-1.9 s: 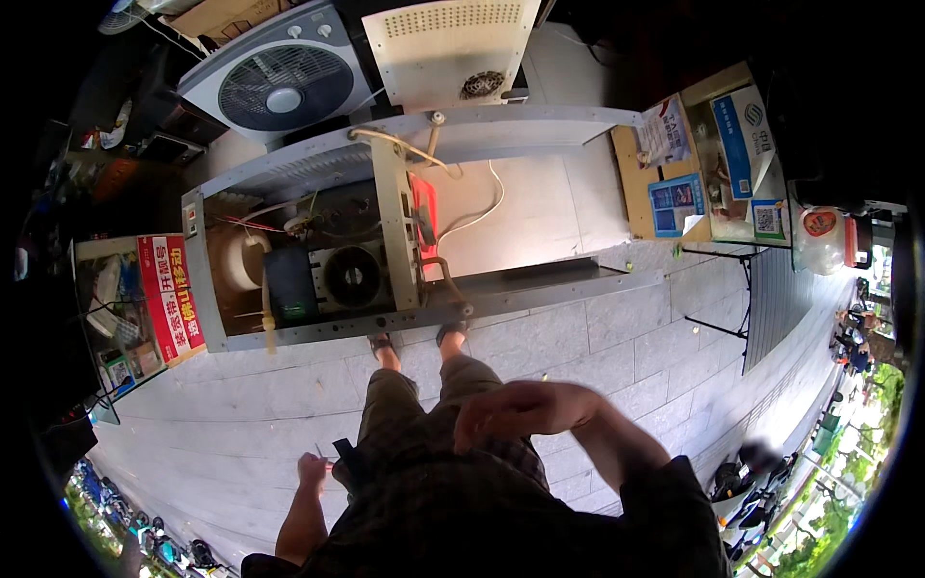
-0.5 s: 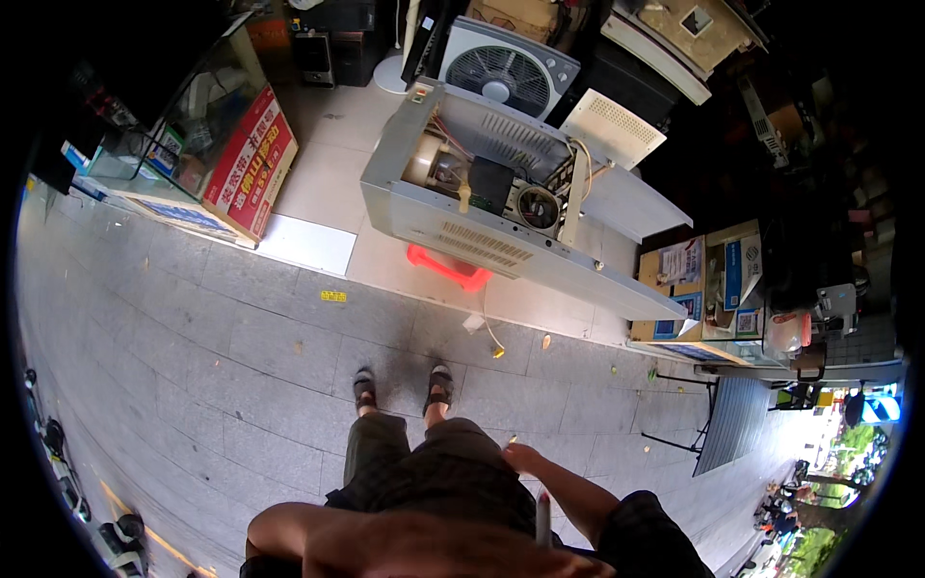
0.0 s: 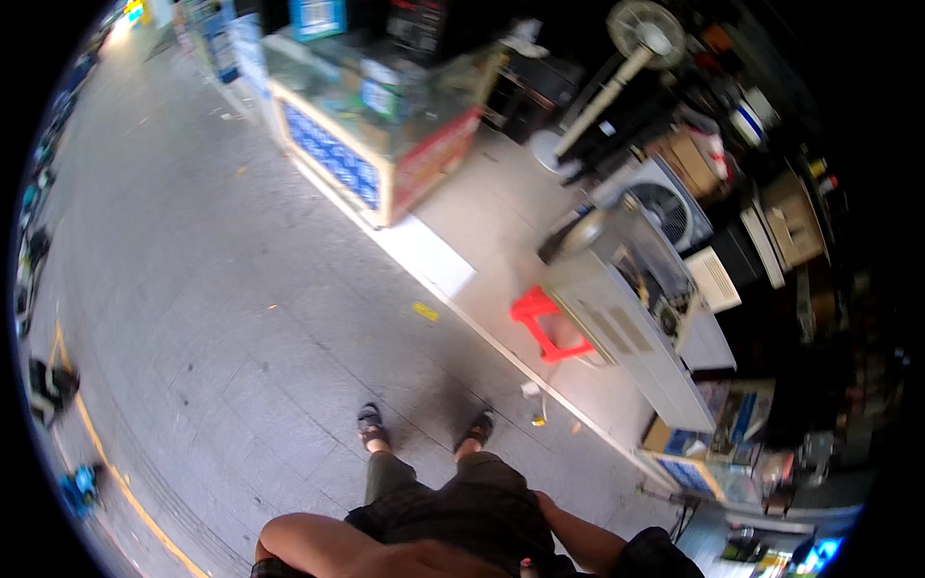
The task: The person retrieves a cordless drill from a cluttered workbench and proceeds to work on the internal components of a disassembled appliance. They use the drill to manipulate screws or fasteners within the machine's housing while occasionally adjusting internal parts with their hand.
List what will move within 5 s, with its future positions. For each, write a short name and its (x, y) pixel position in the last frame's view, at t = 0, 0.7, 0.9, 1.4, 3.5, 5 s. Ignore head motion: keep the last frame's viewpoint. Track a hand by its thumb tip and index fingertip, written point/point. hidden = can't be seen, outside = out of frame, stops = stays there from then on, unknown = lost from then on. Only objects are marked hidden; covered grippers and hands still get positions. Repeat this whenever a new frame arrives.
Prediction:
lit cigarette: (528, 568) (429, 495) (399, 457) (219, 326) hidden (171, 17)
left hand: outside (63, 372)/(89, 334) (54, 290)/(75, 266) unknown
right hand: (521, 501)/(517, 501) (462, 431)/(462, 432) (460, 407)/(466, 405) (341, 294)/(345, 300) (211, 113)/(215, 122) (191, 54)/(194, 57)

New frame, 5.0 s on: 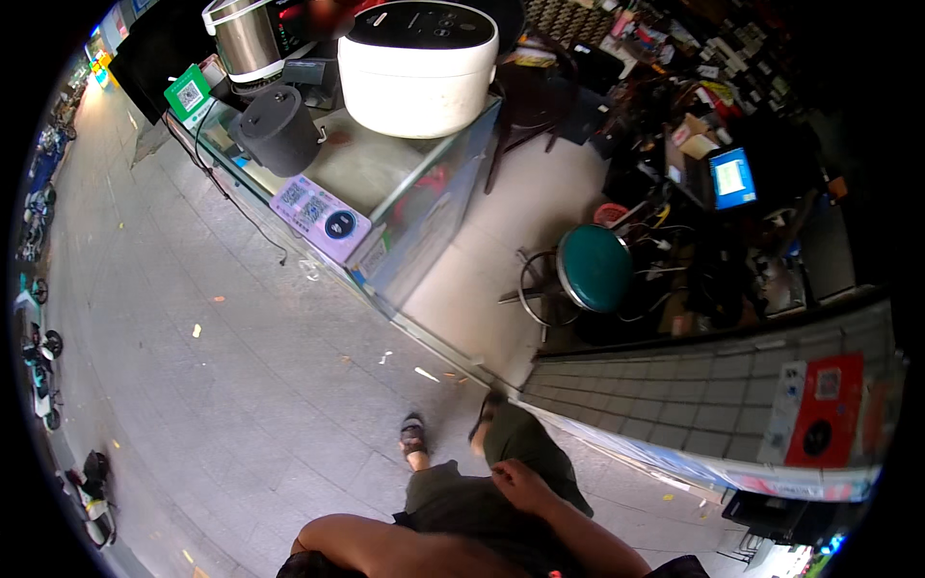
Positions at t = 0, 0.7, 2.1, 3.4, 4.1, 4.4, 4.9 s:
yellow-green cordless drill: hidden (377, 38) (406, 38) (257, 263) outside outside outside
lit cigarette: (555, 574) hidden (661, 195) stops
left hand: outside (361, 236)/(347, 199) (359, 218)/(319, 215) (531, 499)/(534, 494) (561, 467)/(560, 458) (590, 489)/(585, 483) (523, 448)/(519, 439)
right hand: (496, 476)/(496, 469) (541, 307)/(538, 312) (426, 34)/(418, 49) (280, 242)/(284, 267) (337, 569)/(347, 559) outside outside

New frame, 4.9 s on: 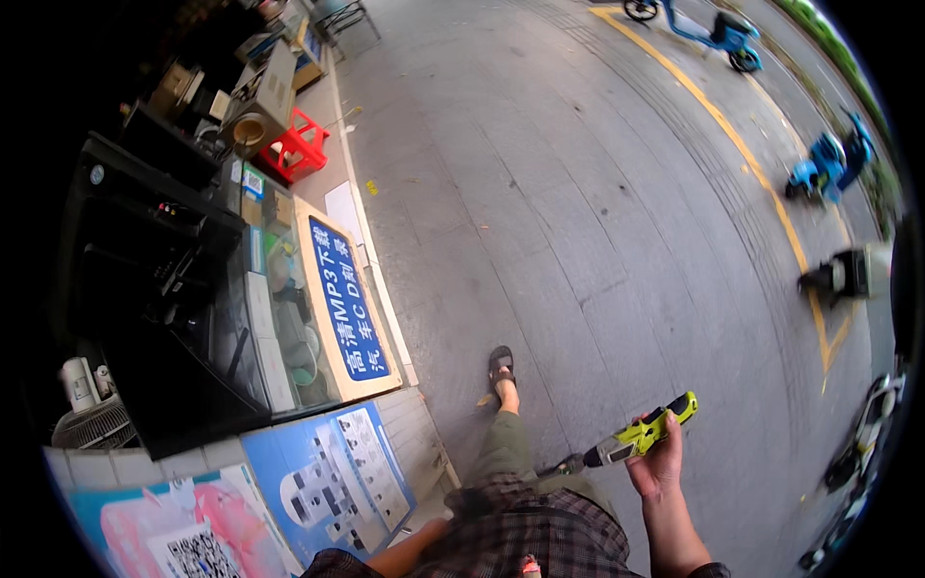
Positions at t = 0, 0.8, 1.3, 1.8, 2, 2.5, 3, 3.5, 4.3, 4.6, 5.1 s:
yellow-green cordless drill: (639, 436) (496, 109) (385, 52) (349, 37) (334, 26) (275, 25) (262, 32) (231, 42) (228, 39) (230, 36) (224, 44)
lit cigarette: (530, 566) (530, 566) (530, 566) (530, 566) (530, 566) (530, 566) (251, 70) (288, 76) (346, 91) (362, 96) (364, 102)
left hand: (450, 521)/(450, 521) (439, 389)/(434, 394) (396, 248)/(401, 257) (365, 198)/(361, 208) (370, 174)/(372, 184) (246, 43)/(247, 45) (243, 43)/(238, 46) (372, 101)/(374, 99) (351, 88)/(355, 88) (341, 91)/(344, 92) (343, 86)/(346, 91)
right hand: (676, 414)/(654, 415) (499, 94)/(492, 104) (386, 44)/(384, 53) (348, 31)/(348, 38) (333, 21)/(333, 28) (273, 19)/(273, 26) (259, 27)/(261, 34) (227, 34)/(224, 43) (225, 28)/(222, 38) (228, 27)/(225, 36) (221, 34)/(218, 43)

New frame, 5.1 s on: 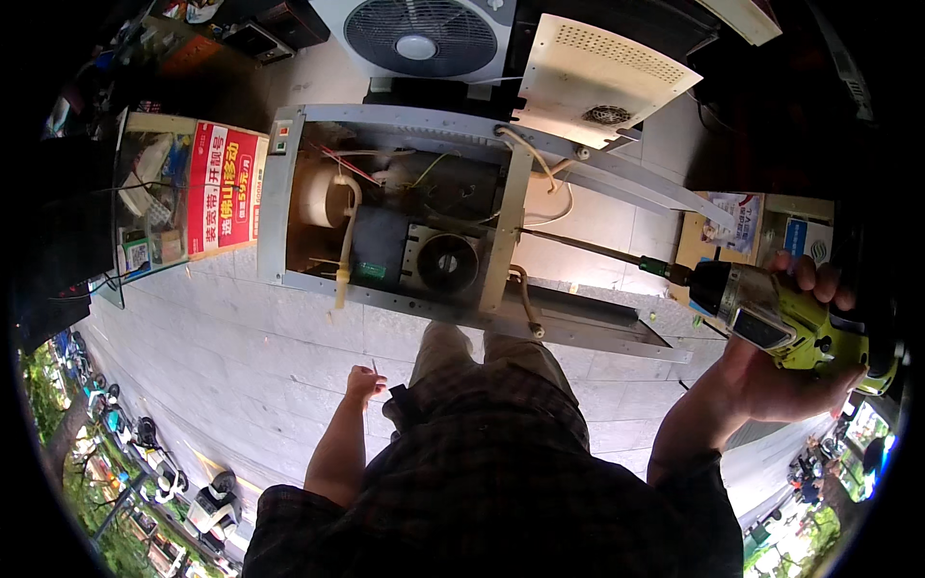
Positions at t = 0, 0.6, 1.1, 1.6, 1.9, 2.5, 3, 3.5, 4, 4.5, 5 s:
yellow-green cordless drill: (795, 327) (737, 326) (707, 300) (654, 297) (663, 288) (718, 292) (751, 316) (739, 295) (610, 289) (347, 312) (342, 309)
lit cigarette: (374, 367) (378, 368) (330, 349) (516, 557) (513, 557) (513, 557) (513, 557) (419, 424) (328, 224) (346, 207) (347, 205)
beige rubber hose with fitting: (348, 243) (348, 243) (348, 243) (348, 243) (348, 243) (364, 160) (412, 192) stops
left hand: (382, 378)/(371, 372) (376, 380)/(374, 379) (337, 371)/(339, 354) (215, 569)/(273, 576) (349, 323)/(322, 307) (372, 176)/(364, 164) (407, 289)/(403, 265) (478, 365)/(498, 343) (366, 239)/(361, 201) (373, 213)/(373, 201) (372, 210)/(378, 203)
right hand: (850, 382)/(840, 304) (821, 406)/(795, 295) (803, 409)/(769, 262) (773, 449)/(711, 237) (771, 402)/(723, 238) (816, 407)/(785, 248) (814, 389)/(805, 295) (805, 348)/(796, 271) (687, 431)/(660, 267) (350, 428)/(350, 256) (343, 426)/(347, 248)

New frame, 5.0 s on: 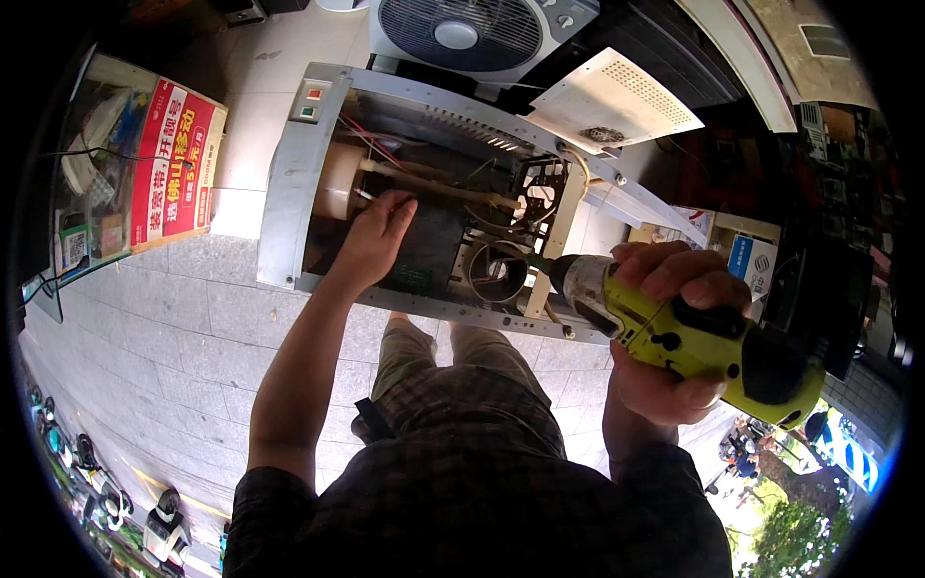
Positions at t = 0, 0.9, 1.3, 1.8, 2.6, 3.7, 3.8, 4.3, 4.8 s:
yellow-green cordless drill: (679, 335) (675, 333) (670, 332) (672, 331) (679, 324) (676, 329) (678, 329) (681, 331) (769, 357)
lit cigarette: (366, 195) (365, 194) (369, 193) (365, 193) (452, 195) (459, 199) (460, 198) (457, 198) (409, 176)
left hand: (413, 205)/(406, 197) (413, 205)/(406, 199) (414, 204)/(407, 200) (412, 203)/(407, 198) (468, 240)/(462, 226) (472, 238)/(465, 230) (472, 238)/(465, 229) (472, 239)/(466, 231) (448, 215)/(443, 208)
right hand: (712, 415)/(691, 288) (649, 376)/(667, 257) (649, 367)/(663, 256) (632, 363)/(652, 254) (628, 363)/(647, 244) (614, 350)/(658, 258) (620, 351)/(661, 257) (632, 362)/(666, 263) (803, 411)/(808, 314)

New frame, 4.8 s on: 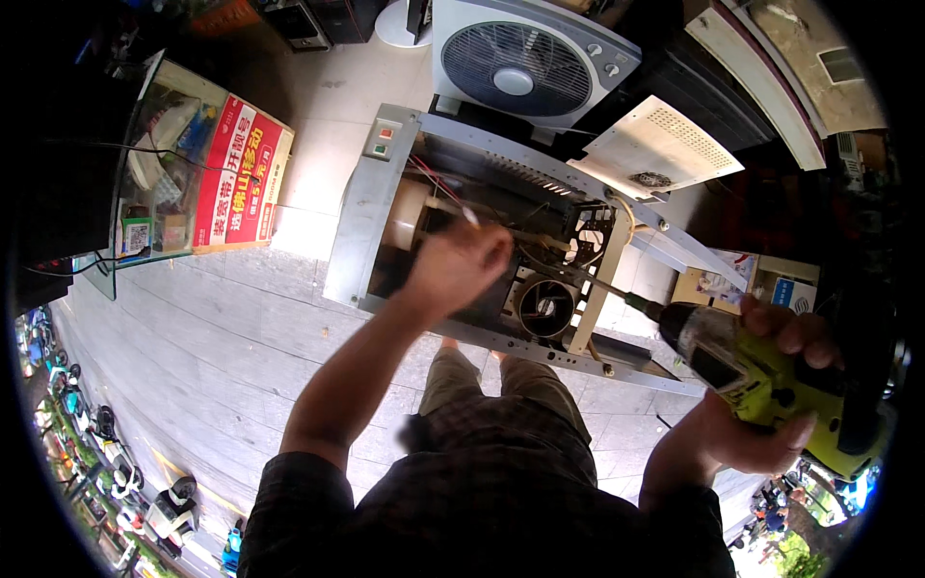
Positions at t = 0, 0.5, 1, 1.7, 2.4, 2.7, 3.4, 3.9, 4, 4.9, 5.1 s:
yellow-green cordless drill: (773, 386) (764, 384) (699, 422) (668, 438) (623, 466) (613, 468) (606, 472) (608, 474) (607, 474) (629, 483) (651, 485)
lit cigarette: (470, 215) (444, 232) (421, 246) (427, 236) (429, 236) (428, 236) (427, 236) (427, 234) (427, 234) (420, 240) (467, 285)
left hand: (504, 254)/(499, 247) (383, 159)/(371, 146) (475, 267)/(449, 238) (476, 254)/(458, 235) (474, 254)/(459, 234) (477, 255)/(460, 236) (474, 254)/(462, 236) (473, 251)/(463, 235) (473, 252)/(463, 236) (473, 264)/(462, 236) (492, 328)/(500, 296)
right hand: (804, 437)/(812, 345) (784, 434)/(793, 351) (679, 482)/(712, 393) (619, 482)/(658, 411) (563, 489)/(609, 435) (556, 490)/(598, 433) (552, 498)/(587, 448) (554, 505)/(594, 451) (554, 507)/(594, 449) (574, 541)/(621, 461) (588, 549)/(658, 481)

